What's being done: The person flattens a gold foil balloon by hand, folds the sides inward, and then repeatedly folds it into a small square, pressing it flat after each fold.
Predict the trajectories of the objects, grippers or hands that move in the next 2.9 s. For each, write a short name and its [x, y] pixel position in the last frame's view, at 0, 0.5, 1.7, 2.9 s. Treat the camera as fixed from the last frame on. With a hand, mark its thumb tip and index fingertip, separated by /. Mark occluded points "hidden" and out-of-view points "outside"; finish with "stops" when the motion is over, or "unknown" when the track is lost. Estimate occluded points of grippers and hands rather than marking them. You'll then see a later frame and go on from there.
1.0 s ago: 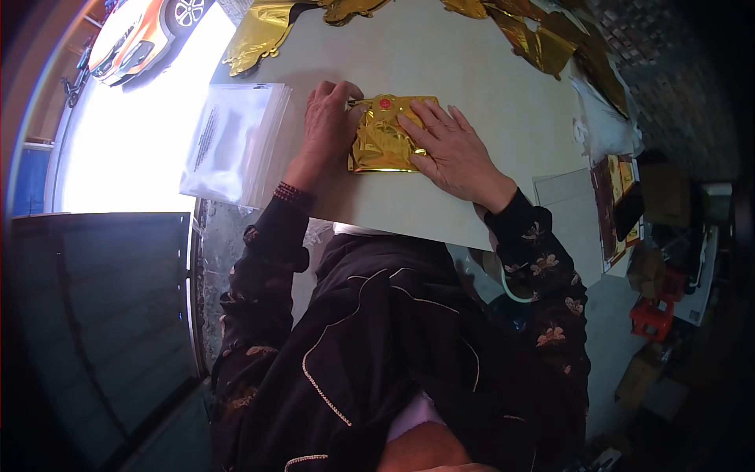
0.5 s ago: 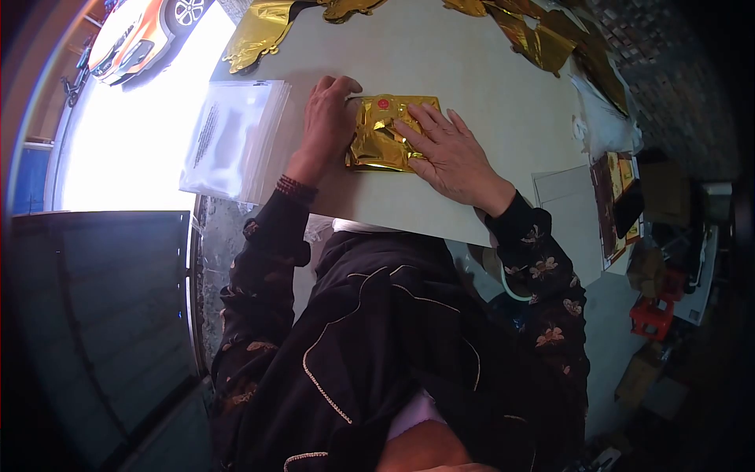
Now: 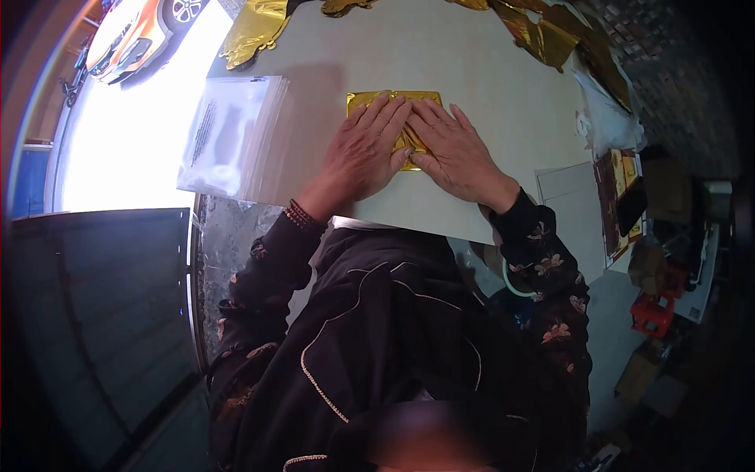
left hand: [405, 148]/[406, 103] [407, 153]/[404, 107] [410, 157]/[415, 112] [345, 144]/[340, 100]
right hand: [414, 153]/[410, 110] [411, 134]/[412, 93] [429, 224]/[434, 173] [386, 157]/[388, 103]

